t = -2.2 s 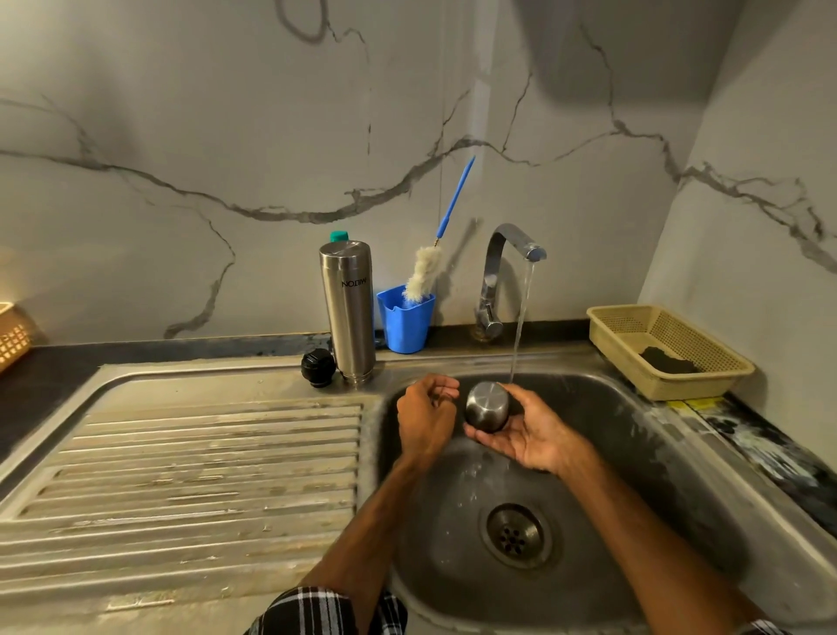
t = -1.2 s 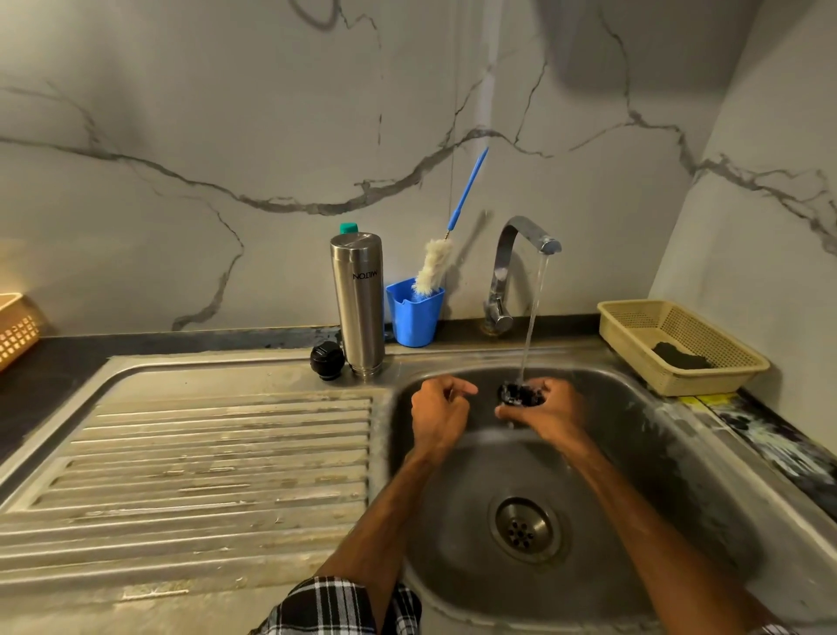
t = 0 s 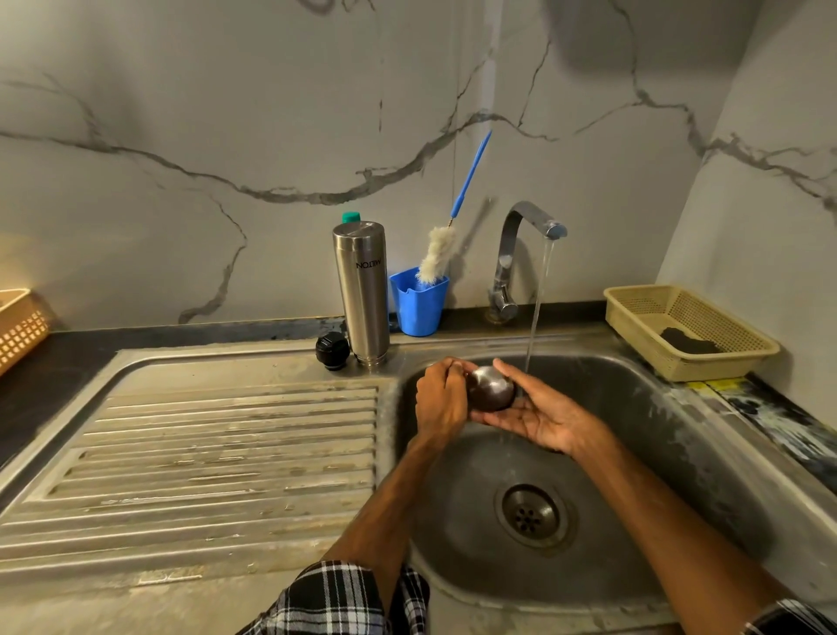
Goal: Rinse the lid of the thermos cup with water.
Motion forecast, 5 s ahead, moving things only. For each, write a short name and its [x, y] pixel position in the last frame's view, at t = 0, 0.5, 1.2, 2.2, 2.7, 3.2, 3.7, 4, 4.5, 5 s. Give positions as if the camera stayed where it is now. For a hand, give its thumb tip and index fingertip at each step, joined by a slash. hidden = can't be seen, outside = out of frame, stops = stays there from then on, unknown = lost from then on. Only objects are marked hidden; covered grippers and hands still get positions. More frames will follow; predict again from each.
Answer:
steel thermos lid: [489, 389] [522, 385] [526, 382] [496, 385] [510, 386] [528, 376] [512, 376] [508, 386] [519, 379] [531, 357]
left hand: [452, 366]/[470, 370] [464, 367]/[477, 372] [466, 401]/[472, 379] [467, 356]/[480, 361] [468, 374]/[472, 370] [469, 390]/[479, 383] [476, 379]/[480, 378] [492, 365]/[485, 364] [528, 387]/[509, 349] [557, 358]/[536, 345]
right hand: [492, 372]/[483, 391] [501, 401]/[523, 370] [503, 398]/[524, 373] [503, 366]/[479, 400] [492, 393]/[507, 383] [505, 391]/[525, 362] [506, 372]/[519, 370] [521, 370]/[494, 392] [536, 372]/[507, 380] [549, 368]/[522, 362]

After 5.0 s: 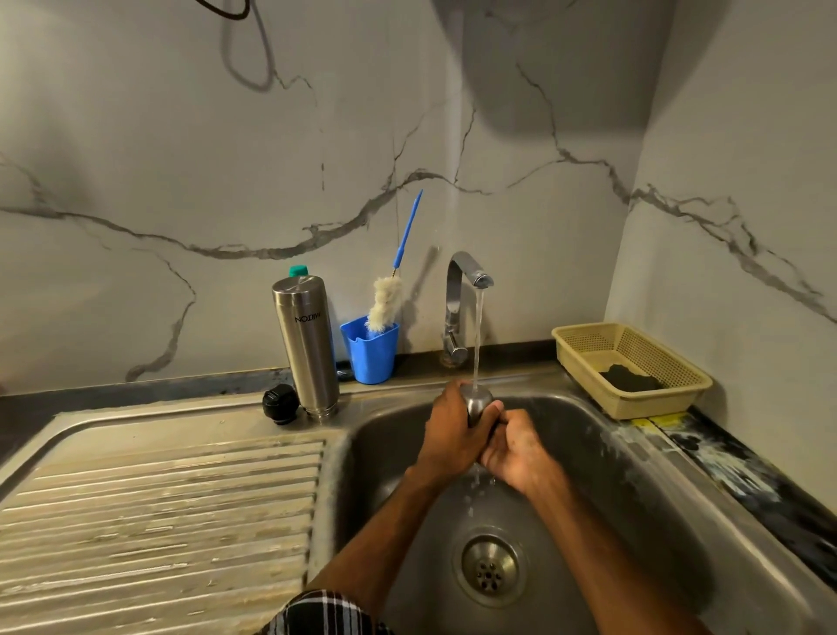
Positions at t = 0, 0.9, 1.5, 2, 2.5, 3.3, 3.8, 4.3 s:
steel thermos lid: [476, 402] [480, 399] [480, 386] [489, 392] [482, 400] stops
left hand: [499, 402]/[481, 389] [482, 377]/[482, 382] [498, 378]/[490, 371] [471, 367]/[481, 372] [475, 372]/[486, 385] [492, 403]/[482, 370] [489, 411]/[484, 399] [474, 396]/[480, 412]
right hand: [494, 413]/[469, 407] [480, 409]/[487, 391] [500, 381]/[485, 397] [482, 408]/[492, 386] [474, 423]/[484, 383] [504, 390]/[479, 400] [471, 384]/[477, 383] [500, 380]/[483, 398]

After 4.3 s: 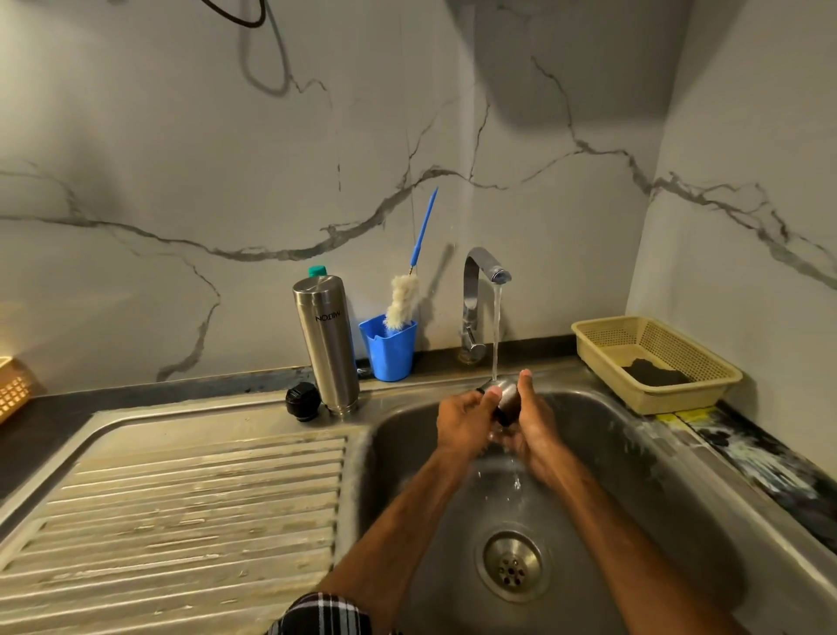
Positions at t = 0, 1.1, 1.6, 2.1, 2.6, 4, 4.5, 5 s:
steel thermos lid: [505, 401] [501, 396] [495, 405] [495, 404] [494, 406] [470, 452] [477, 409] [476, 382]
left hand: [493, 392]/[499, 408] [503, 399]/[503, 405] [469, 412]/[475, 412] [459, 378]/[460, 355] [484, 368]/[484, 339] [410, 470]/[417, 441] [415, 475]/[426, 451] [415, 475]/[426, 452]
right hand: [519, 375]/[503, 394] [514, 392]/[491, 393] [487, 398]/[501, 380] [476, 421]/[492, 384] [477, 419]/[486, 397] [456, 464]/[471, 427] [459, 426]/[482, 385] [455, 403]/[482, 358]

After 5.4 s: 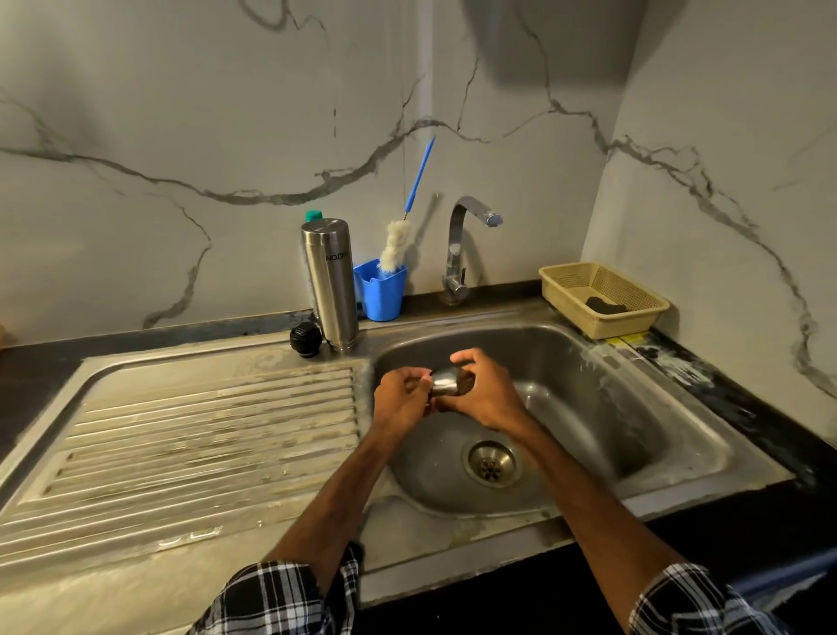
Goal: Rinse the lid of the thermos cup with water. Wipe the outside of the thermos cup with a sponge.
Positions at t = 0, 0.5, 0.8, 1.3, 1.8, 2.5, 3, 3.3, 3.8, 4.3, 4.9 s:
steel thermos lid: [450, 381] [467, 326] [464, 345] [452, 367] [324, 358] [253, 343] [261, 347] stops
left hand: [424, 375]/[429, 378] [417, 372]/[424, 370] [407, 383]/[416, 369] [421, 400]/[413, 353] [348, 368]/[324, 352] [274, 347]/[246, 349] [278, 359]/[250, 344] [277, 361]/[250, 344] [286, 349]/[237, 330] [310, 354]/[297, 333] [308, 351]/[300, 330]
right hand: [433, 407]/[452, 358] [444, 340]/[474, 302] [440, 358]/[467, 329] [428, 383]/[449, 356] [313, 362]/[336, 338] [369, 359]/[366, 351] [373, 363]/[368, 354] [373, 365]/[369, 356] [384, 364]/[385, 347] [319, 299]/[364, 273] [317, 292]/[348, 263]

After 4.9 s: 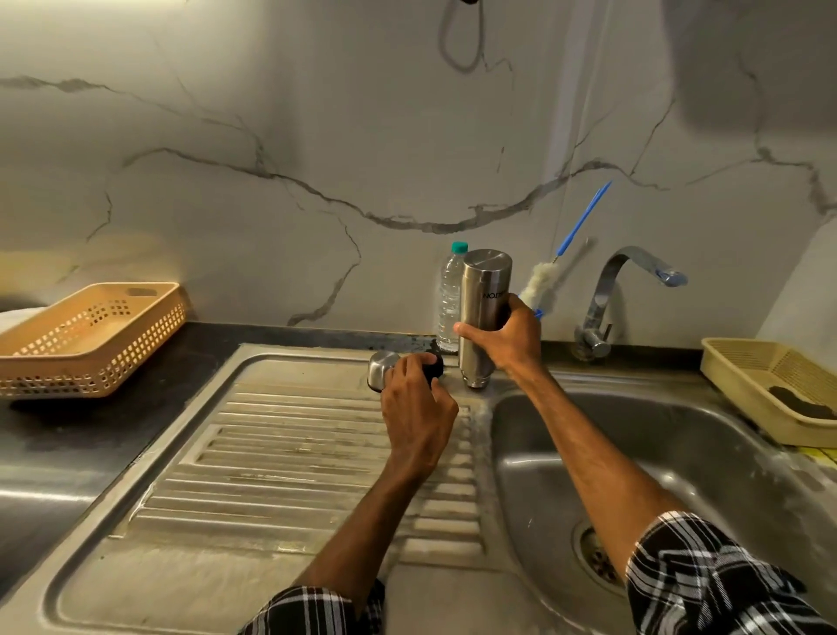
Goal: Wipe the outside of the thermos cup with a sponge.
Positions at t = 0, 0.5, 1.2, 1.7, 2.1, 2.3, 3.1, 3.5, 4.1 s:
steel thermos body: [481, 317] [639, 353] [620, 441] [625, 387] [565, 382] [564, 387] [601, 402] [586, 402] [581, 405]
dark green sponge: [800, 403] [800, 403] [800, 403] [800, 403] [800, 403] [800, 403] [800, 403] [781, 398] [807, 352]
left hand: [437, 383]/[433, 359] [604, 409]/[565, 351] [631, 461]/[610, 407] [534, 371]/[577, 381] [562, 391]/[549, 367] [555, 381]/[562, 383] [600, 397]/[595, 403] [585, 400]/[584, 400] [576, 401]/[577, 400]
right hand: [457, 325]/[490, 300] [596, 357]/[638, 328] [635, 399]/[639, 385] [693, 391]/[668, 387] [608, 413]/[601, 413] [589, 431]/[574, 438] [820, 387]/[808, 376] [763, 404]/[786, 399] [826, 345]/[832, 347]

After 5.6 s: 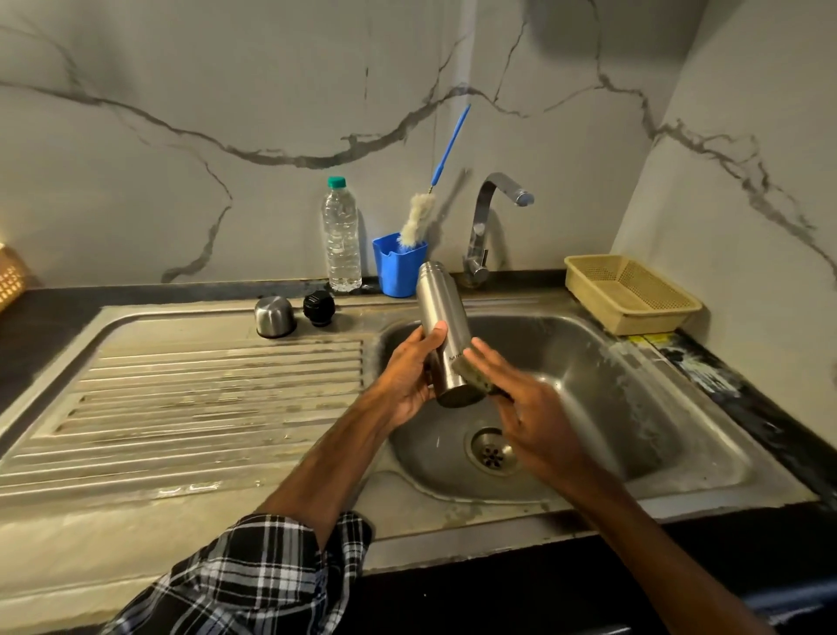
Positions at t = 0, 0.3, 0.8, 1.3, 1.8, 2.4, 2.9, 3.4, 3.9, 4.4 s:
steel thermos body: [447, 334] [450, 334] [445, 323] [454, 325] [454, 328] [468, 333] [463, 332] [472, 336] [474, 340] [475, 345]
dark green sponge: [472, 372] [474, 377] [481, 376] [476, 387] [485, 375] [486, 362] [468, 359] [486, 314] [464, 298] [473, 284]
left hand: [447, 328]/[448, 331] [451, 327]/[449, 328] [447, 329]/[449, 325] [455, 334]/[442, 313] [454, 333]/[444, 316] [462, 340]/[451, 316] [458, 339]/[451, 314] [467, 339]/[457, 311] [469, 338]/[465, 316] [468, 343]/[466, 316]
right hand: [498, 393]/[469, 347] [505, 395]/[471, 351] [513, 402]/[474, 355] [508, 410]/[461, 379] [514, 398]/[477, 362] [515, 382]/[482, 343] [498, 374]/[461, 341] [509, 332]/[488, 285] [495, 320]/[457, 290] [507, 308]/[464, 277]

